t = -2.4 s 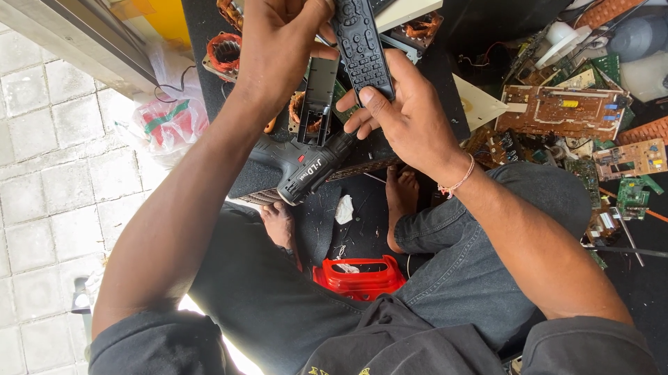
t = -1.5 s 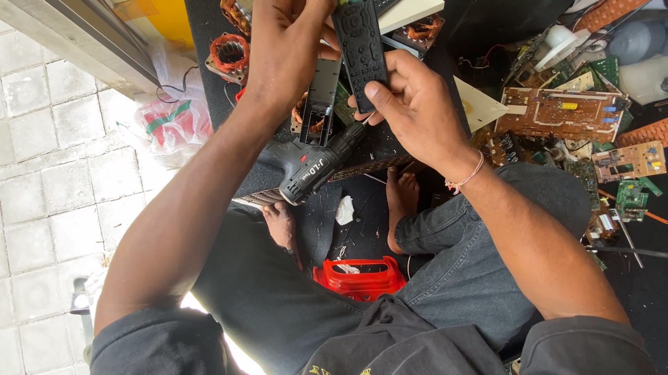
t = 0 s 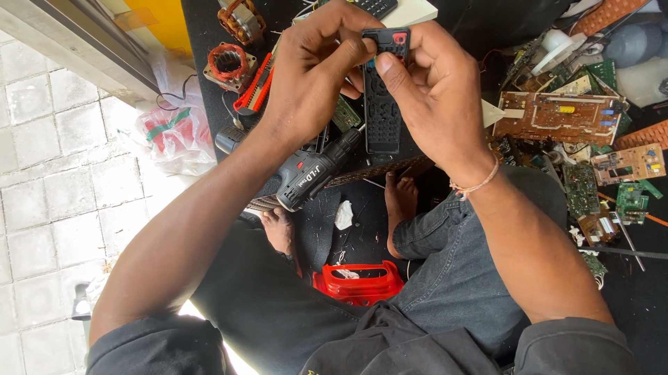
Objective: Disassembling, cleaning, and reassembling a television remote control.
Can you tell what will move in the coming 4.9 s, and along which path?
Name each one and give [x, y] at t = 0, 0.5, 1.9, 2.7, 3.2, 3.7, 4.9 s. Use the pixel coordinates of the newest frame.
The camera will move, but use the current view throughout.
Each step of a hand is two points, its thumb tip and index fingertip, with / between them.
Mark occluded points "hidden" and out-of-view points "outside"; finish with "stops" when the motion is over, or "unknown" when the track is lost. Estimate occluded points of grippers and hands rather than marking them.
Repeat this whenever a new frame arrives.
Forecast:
black remote front shell with rubber keypad: [384, 92] [392, 83] [401, 22] [404, 14] [426, 36] [447, 50] [408, 29]
left hand: [358, 43]/[382, 40] [369, 31]/[383, 21] outside outside outside [428, 12]/[436, 10] outside
right hand: [378, 57]/[377, 46] [393, 34]/[392, 44] outside outside outside outside [380, 86]/outside

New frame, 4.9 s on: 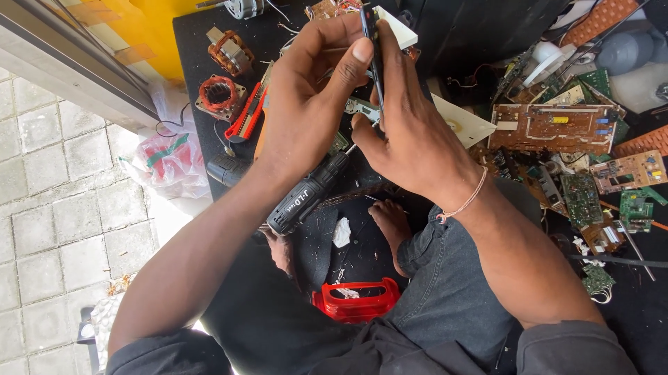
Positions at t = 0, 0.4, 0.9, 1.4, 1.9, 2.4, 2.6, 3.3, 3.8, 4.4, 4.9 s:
black remote front shell with rubber keypad: [376, 68] [362, 68] [360, 66] [364, 72] [375, 69] [379, 78] [382, 76] [384, 85] [385, 90] [385, 90] [381, 83]
left hand: [365, 46]/[368, 26] [330, 32]/[343, 27] [322, 24]/[337, 18] [330, 32]/[346, 23] [350, 49]/[358, 64] [362, 52]/[368, 67] [362, 53]/[368, 70] [368, 66]/[378, 57] [368, 74]/[378, 55] [367, 70]/[380, 67] [361, 63]/[372, 69]
right hand: [357, 118]/[381, 24] [347, 119]/[385, 15] [363, 91]/[355, 82] [365, 97]/[367, 94] [370, 99]/[371, 81] [389, 79]/[389, 57] [391, 78]/[391, 57] [396, 73]/[401, 55] [395, 78]/[398, 49] [405, 68]/[390, 50] [405, 68]/[392, 51]

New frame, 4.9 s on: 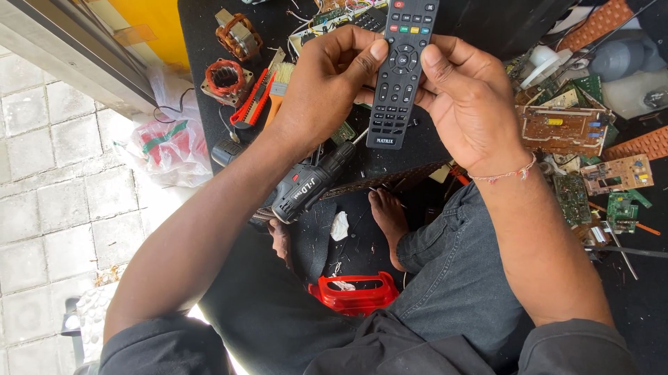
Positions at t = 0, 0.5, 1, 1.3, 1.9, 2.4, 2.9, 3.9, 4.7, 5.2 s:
black remote front shell with rubber keypad: [401, 69] [387, 57] [395, 53] [400, 44] [393, 31] [392, 26] [394, 25] [389, 23] [403, 46] [404, 47]
left hand: [384, 47]/[392, 55] [369, 28]/[377, 39] [379, 43]/[387, 49] [387, 51]/[395, 60] [378, 37]/[386, 46] [382, 53]/[391, 57] [379, 53]/[389, 52] [378, 60]/[382, 49] [389, 91]/[397, 78] [395, 67]/[391, 31]
right hand: [426, 55]/[411, 39] [407, 70]/[392, 62] [416, 65]/[405, 54] [425, 54]/[416, 41] [420, 60]/[409, 61] [426, 53]/[411, 51] [427, 50]/[411, 53] [424, 45]/[403, 52] [420, 54]/[407, 39] [408, 49]/[403, 28]

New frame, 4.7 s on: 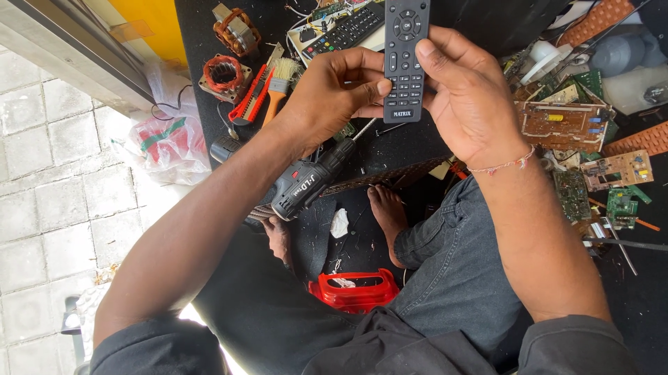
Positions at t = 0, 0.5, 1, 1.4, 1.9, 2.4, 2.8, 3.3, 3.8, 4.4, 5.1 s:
black remote front shell with rubber keypad: [405, 40] [407, 41] [380, 50] [383, 62] [381, 66] [374, 70] [366, 78] [388, 76] [405, 99] stops
left hand: [391, 87]/[399, 73] [397, 61]/[394, 25] [351, 44]/[340, 54] [348, 29]/[364, 29] [346, 26]/[359, 31] [338, 23]/[358, 17] [338, 21]/[357, 17] [348, 33]/[370, 22] [381, 52]/[400, 41] [371, 66]/[398, 58] [359, 56]/[390, 50]
right hand: [423, 48]/[410, 33] [411, 42]/[406, 21] [394, 53]/[401, 24] [392, 64]/[397, 54] [387, 71]/[391, 59] [383, 77]/[389, 68] [370, 92]/[385, 77] [399, 73]/[400, 55] [392, 75]/[394, 63] [393, 68]/[397, 64] [388, 64]/[392, 64]

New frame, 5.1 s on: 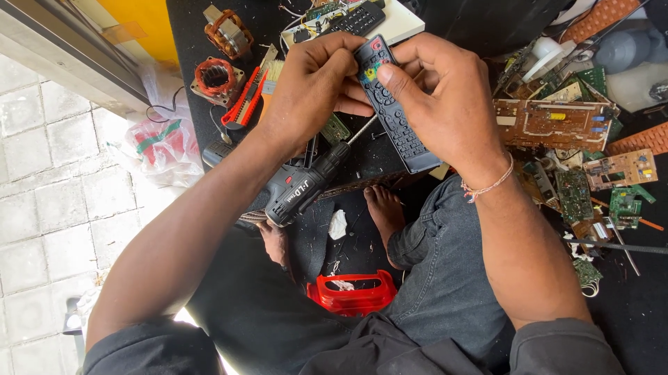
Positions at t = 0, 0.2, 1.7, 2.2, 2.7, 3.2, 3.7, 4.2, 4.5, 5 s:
black remote front shell with rubber keypad: [397, 104] [399, 98] [385, 93] [388, 88] [388, 86] [382, 90] [384, 94] [393, 95] [397, 87] [402, 95]
left hand: [350, 61]/[382, 55] [361, 63]/[378, 49] [376, 107]/[368, 90] [375, 110]/[369, 98] [381, 109]/[374, 95] [380, 117]/[371, 97] [385, 112]/[370, 101] [387, 107]/[382, 101] [390, 96]/[393, 91] [400, 87]/[392, 92]
right hand: [379, 70]/[383, 69] [388, 57]/[390, 58] [383, 58]/[398, 60] [389, 50]/[402, 51] [392, 49]/[401, 47] [384, 58]/[403, 59] [388, 64]/[401, 62] [397, 81]/[405, 61] [400, 97]/[407, 76] [406, 100]/[414, 82]

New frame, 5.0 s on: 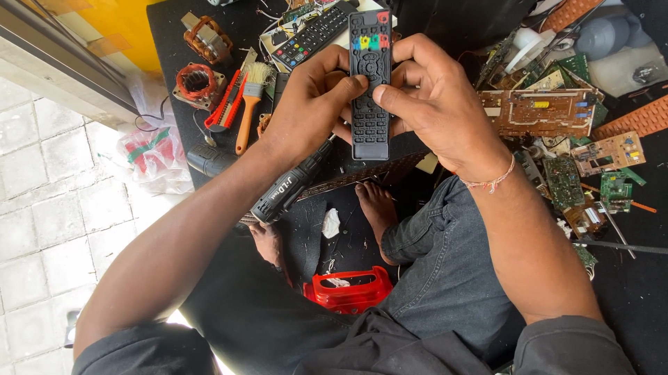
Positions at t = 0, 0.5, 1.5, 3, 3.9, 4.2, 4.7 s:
black remote front shell with rubber keypad: [371, 86] [373, 89] [368, 99] [377, 126] [380, 121] [379, 121] [371, 124]
left hand: [367, 78]/[360, 84] [368, 78]/[369, 85] [352, 74]/[349, 73] [367, 82]/[367, 89] [365, 114]/[363, 99] [362, 96]/[367, 102] [355, 109]/[352, 98]
right hand: [374, 90]/[381, 73] [375, 74]/[382, 69] [367, 81]/[372, 69] [373, 73]/[377, 66] [382, 60]/[389, 51] [379, 62]/[382, 50] [370, 70]/[378, 60]

